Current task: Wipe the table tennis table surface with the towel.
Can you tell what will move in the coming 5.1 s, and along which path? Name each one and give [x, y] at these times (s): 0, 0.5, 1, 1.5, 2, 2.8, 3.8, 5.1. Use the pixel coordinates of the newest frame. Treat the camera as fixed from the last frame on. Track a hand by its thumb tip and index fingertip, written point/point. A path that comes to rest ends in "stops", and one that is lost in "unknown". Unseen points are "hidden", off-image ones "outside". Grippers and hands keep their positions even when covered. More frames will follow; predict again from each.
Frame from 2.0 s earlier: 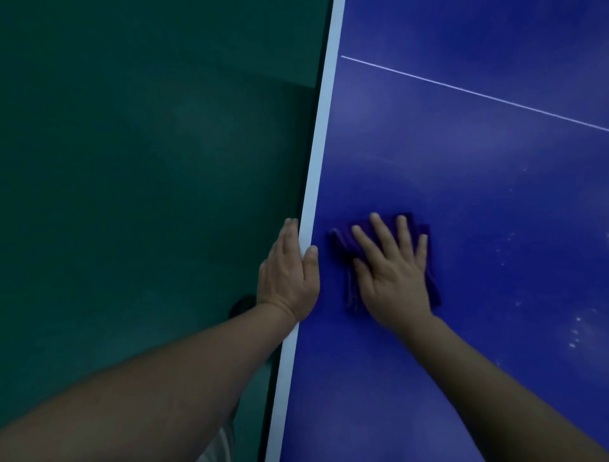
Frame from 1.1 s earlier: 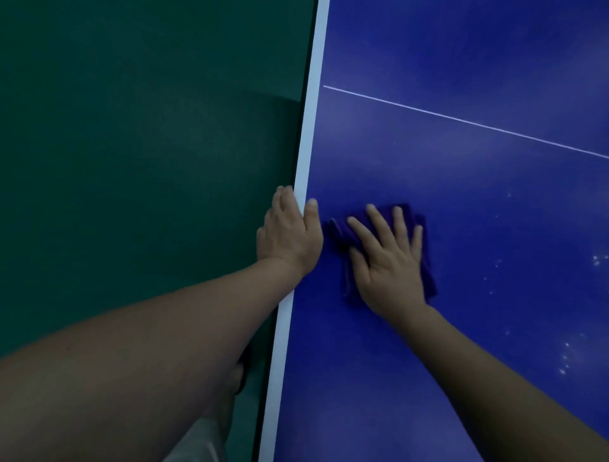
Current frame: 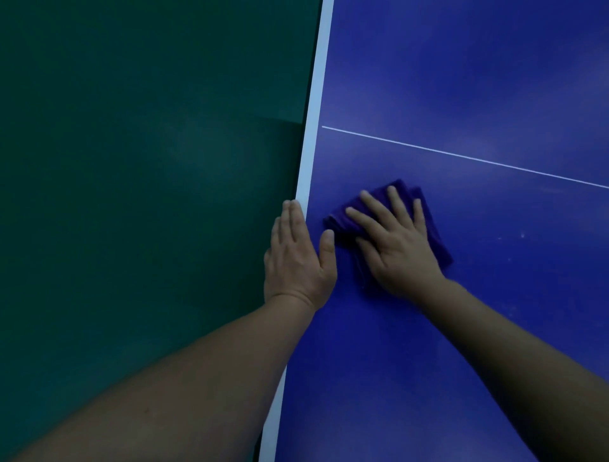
purple towel: [392, 235] [371, 219] [379, 235] [402, 228] [424, 204] [470, 252] [482, 335] outside
left hand: [327, 231]/[292, 201] [328, 231]/[293, 201] [332, 234]/[298, 200] [340, 241]/[304, 203] [356, 260]/[333, 215] [380, 371]/[359, 324] [371, 401]/[358, 355] outside/[333, 438]
right hand: [356, 237]/[348, 208] [334, 224]/[323, 194] [344, 230]/[340, 201] [367, 218]/[369, 188] [391, 193]/[391, 164] [434, 244]/[435, 211] [441, 332]/[430, 291] outside

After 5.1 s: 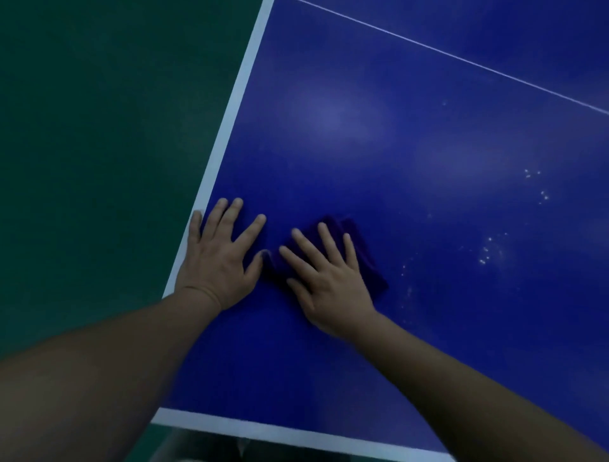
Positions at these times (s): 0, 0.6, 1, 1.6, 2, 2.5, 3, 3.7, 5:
purple towel: [329, 268] [347, 310] [322, 375] [351, 382] [367, 432] [423, 405] [452, 360] [442, 271] [352, 205]
left hand: [261, 251]/[257, 216] [244, 310]/[243, 267] [232, 336]/[234, 291] [230, 359]/[231, 313] [242, 363]/[240, 319] [312, 359]/[311, 319] [333, 309]/[327, 275] [341, 284]/[334, 252] [301, 245]/[288, 219]
right hand: [288, 277]/[283, 245] [309, 307]/[307, 271] [280, 380]/[279, 337] [311, 363]/[320, 323] [327, 418]/[333, 375] [386, 391]/[387, 351] [415, 348]/[414, 314] [408, 251]/[411, 225] [319, 187]/[319, 168]

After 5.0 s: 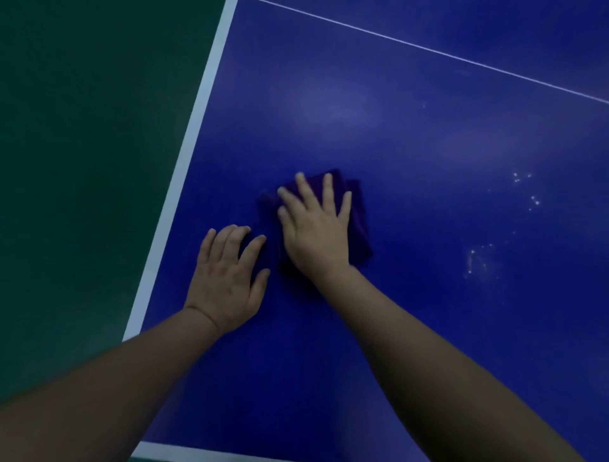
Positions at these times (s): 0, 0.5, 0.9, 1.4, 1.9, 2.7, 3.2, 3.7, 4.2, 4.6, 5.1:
purple towel: [320, 224] [381, 210] [432, 217] [445, 193] [453, 164] [451, 77] [480, 114] [471, 157] [483, 135] [507, 96] [532, 142]
left hand: [265, 270]/[255, 241] [284, 245]/[276, 218] [327, 196]/[320, 168] [349, 145]/[341, 117] [367, 115]/[358, 89] [369, 114]/[359, 87] [372, 115]/[359, 91] [381, 123]/[376, 96] [383, 123]/[377, 98] [430, 159]/[417, 134] [434, 182]/[424, 156]
right hand: [284, 208]/[285, 186] [351, 189]/[359, 167] [415, 188]/[422, 174] [418, 173]/[426, 156] [434, 144]/[437, 130] [432, 49]/[434, 46] [457, 93]/[459, 83] [440, 143]/[439, 128] [455, 120]/[450, 105] [483, 74]/[481, 63] [512, 119]/[507, 111]

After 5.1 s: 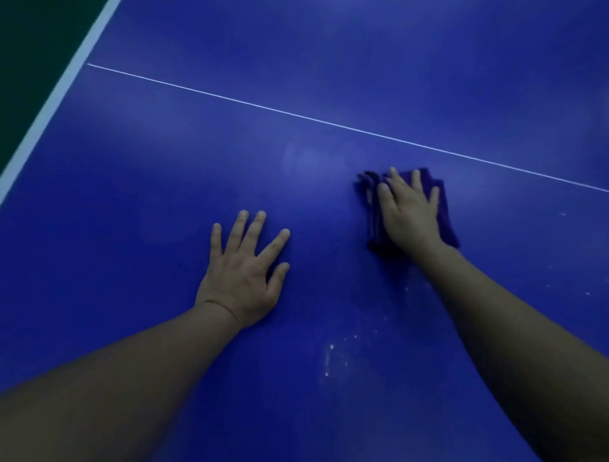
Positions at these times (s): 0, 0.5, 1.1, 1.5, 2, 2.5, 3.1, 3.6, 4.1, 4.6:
purple towel: [408, 211] [403, 307] [401, 367] [354, 432] outside outside outside outside outside outside
left hand: [284, 263]/[282, 230] [280, 274]/[279, 236] [258, 378]/[256, 332] [258, 385]/[256, 332] outside/[239, 419] outside outside outside outside outside
right hand: [381, 188]/[383, 176] [371, 283]/[363, 265] [374, 347]/[360, 320] [312, 443]/[301, 399] outside/[266, 427] outside/[259, 429] outside outside outside outside/[409, 451]

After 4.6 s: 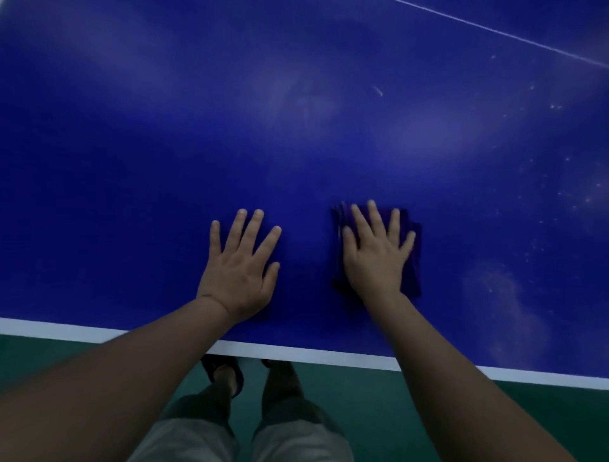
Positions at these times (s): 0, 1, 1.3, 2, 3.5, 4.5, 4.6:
purple towel: [377, 250] [400, 227] [363, 180] [376, 125] [402, 23] [466, 70] [465, 47]
left hand: [276, 262]/[272, 226] [299, 217]/[291, 188] [307, 185]/[301, 159] [315, 117]/[313, 94] [348, 57]/[344, 33] [392, 77]/[385, 57] [402, 79]/[393, 60]
right hand: [346, 229]/[353, 205] [364, 223]/[362, 200] [326, 174]/[327, 149] [346, 114]/[344, 100] outside [440, 53]/[441, 40] [444, 26]/[446, 17]

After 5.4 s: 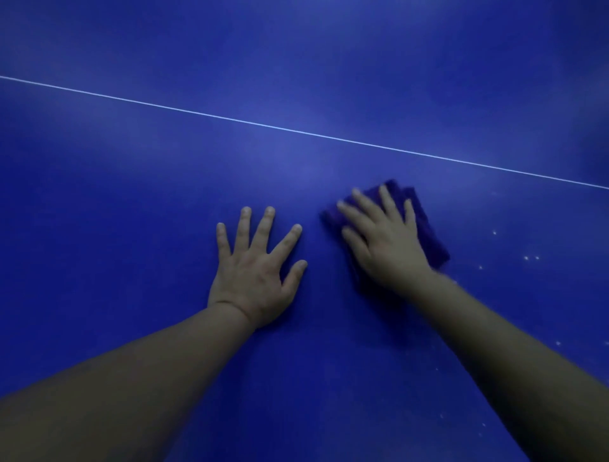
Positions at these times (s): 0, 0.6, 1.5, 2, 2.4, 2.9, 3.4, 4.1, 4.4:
purple towel: [388, 237] [387, 293] [406, 331] [421, 380] outside outside outside outside outside
left hand: [302, 261]/[294, 222] [302, 262]/[294, 224] [287, 416]/[282, 359] [285, 426]/[280, 366] outside/[274, 406] outside outside outside outside
right hand: [346, 226]/[343, 202] [343, 289]/[338, 257] [359, 311]/[364, 276] [372, 362]/[373, 322] outside/[378, 436] outside outside outside outside

